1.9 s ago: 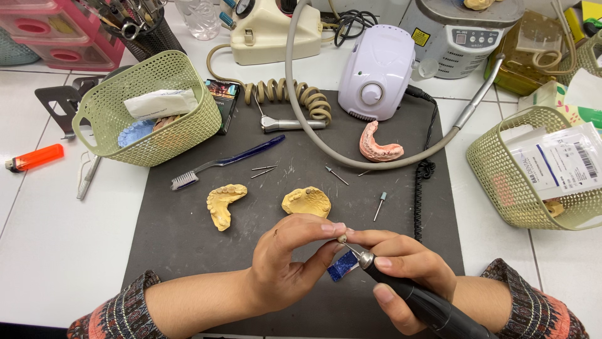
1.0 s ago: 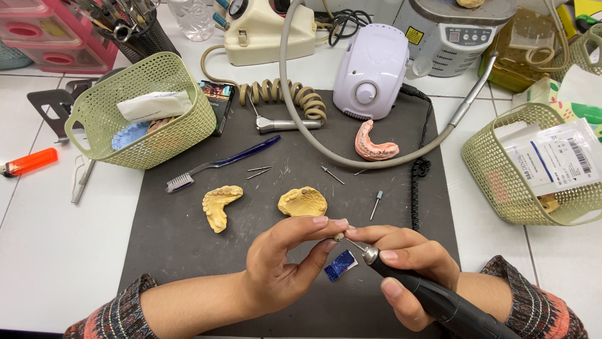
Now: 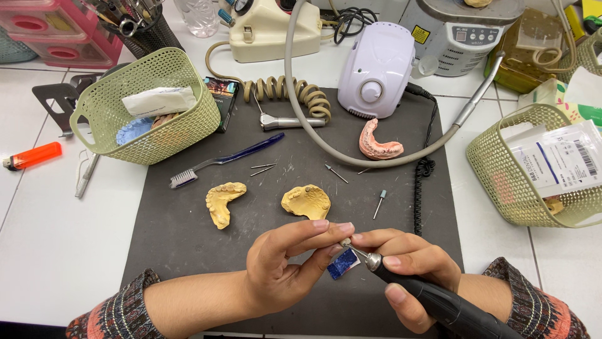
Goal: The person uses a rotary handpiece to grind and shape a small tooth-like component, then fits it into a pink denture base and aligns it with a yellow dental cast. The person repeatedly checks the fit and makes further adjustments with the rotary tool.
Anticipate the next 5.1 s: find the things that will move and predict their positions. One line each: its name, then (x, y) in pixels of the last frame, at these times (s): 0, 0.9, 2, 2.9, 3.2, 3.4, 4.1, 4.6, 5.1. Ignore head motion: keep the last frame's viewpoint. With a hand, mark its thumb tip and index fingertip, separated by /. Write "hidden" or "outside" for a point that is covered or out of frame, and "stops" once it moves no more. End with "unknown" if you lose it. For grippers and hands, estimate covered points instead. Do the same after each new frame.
left hand: (337, 248)/(319, 223) (338, 248)/(331, 233) (337, 248)/(334, 232) stops

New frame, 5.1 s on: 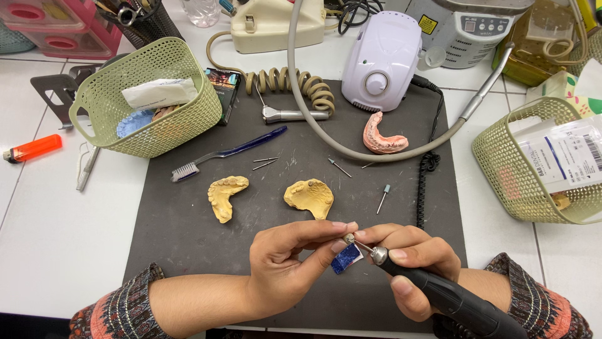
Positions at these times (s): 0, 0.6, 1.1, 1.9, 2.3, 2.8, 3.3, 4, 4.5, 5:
black rotary handpiece: (444, 295) (441, 294) (444, 295) (442, 294) (444, 296) (445, 300) (442, 305) stops
left hand: (338, 245)/(340, 227) (338, 245)/(340, 228) (339, 246)/(342, 231) (340, 246)/(341, 233) (339, 247)/(342, 231) (337, 246)/(330, 221) (339, 251)/(325, 226) (338, 250)/(327, 227) (340, 251)/(327, 235) (343, 255)/(327, 242)
right hand: (402, 276)/(400, 253) (397, 277)/(396, 253) (400, 278)/(397, 254) (396, 278)/(394, 255) (400, 277)/(399, 253) (401, 280)/(403, 256) (397, 288)/(401, 262) (395, 287)/(399, 260) (396, 288)/(398, 264) (393, 289)/(394, 265)

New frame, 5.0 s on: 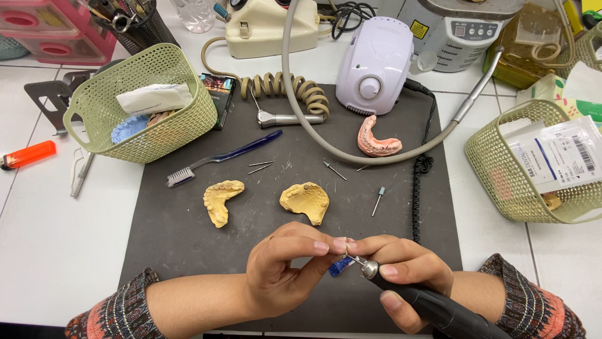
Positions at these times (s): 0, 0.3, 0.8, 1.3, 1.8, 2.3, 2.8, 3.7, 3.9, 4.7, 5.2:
black rotary handpiece: (433, 308) (432, 308) (431, 306) (431, 305) (431, 305) (440, 305) (433, 303) (431, 301) (440, 292) (407, 222) (403, 221)
small tooth-like dental crown: (343, 252) (344, 253) (344, 253) (343, 252) (343, 253) (341, 249) (341, 246) (340, 242) (336, 235) (242, 115) hidden
metal grinding bur: (354, 259) (354, 258) (354, 258) (354, 258) (353, 258) (362, 257) (353, 251) (353, 246) (362, 240) (327, 165) (329, 165)
left hand: (338, 259)/(321, 246) (337, 259)/(322, 244) (336, 260)/(321, 243) (335, 258)/(320, 242) (336, 260)/(321, 243) (334, 256)/(323, 240) (333, 251)/(322, 235) (333, 251)/(321, 232) (330, 244)/(318, 223) (254, 120)/(243, 96) (293, 166)/(308, 150)
right hand: (388, 292)/(388, 268) (388, 292)/(387, 268) (388, 292)/(387, 267) (387, 290)/(388, 268) (387, 291)/(388, 268) (396, 289)/(397, 265) (389, 284)/(390, 261) (385, 279)/(389, 257) (396, 271)/(395, 246) (358, 192)/(361, 175) (355, 193)/(358, 176)

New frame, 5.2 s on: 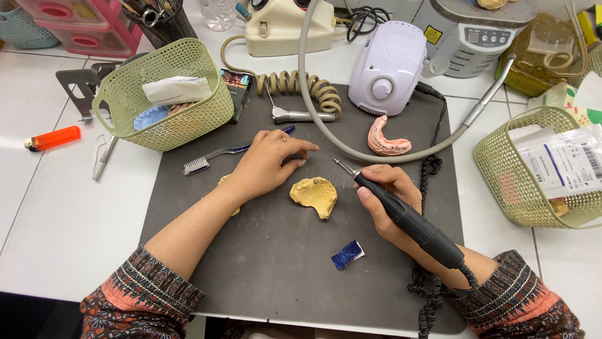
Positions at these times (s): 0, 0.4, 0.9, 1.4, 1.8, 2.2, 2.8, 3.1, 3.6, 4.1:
black rotary handpiece: (410, 221) (413, 227) (413, 236) (412, 240) stops
metal grinding bur: (339, 163) (342, 166) (347, 187) (346, 190) (346, 191) hidden hidden hidden (323, 163) (293, 156)
thin metal bur: hidden hidden (344, 177) (345, 179) (345, 182) (344, 188) (346, 195) stops
left hand: (303, 162)/(318, 147) (315, 170)/(325, 147) (334, 190)/(343, 162) (334, 193)/(345, 164) (336, 195)/(347, 169) (338, 196)/(348, 173) (337, 200)/(349, 162) (338, 198)/(347, 162) (327, 178)/(334, 150) (302, 148)/(307, 125)
right hand: (363, 191)/(367, 175) (365, 200)/(369, 183) (365, 212)/(367, 194) (365, 216)/(367, 196) (365, 217)/(366, 197) stops

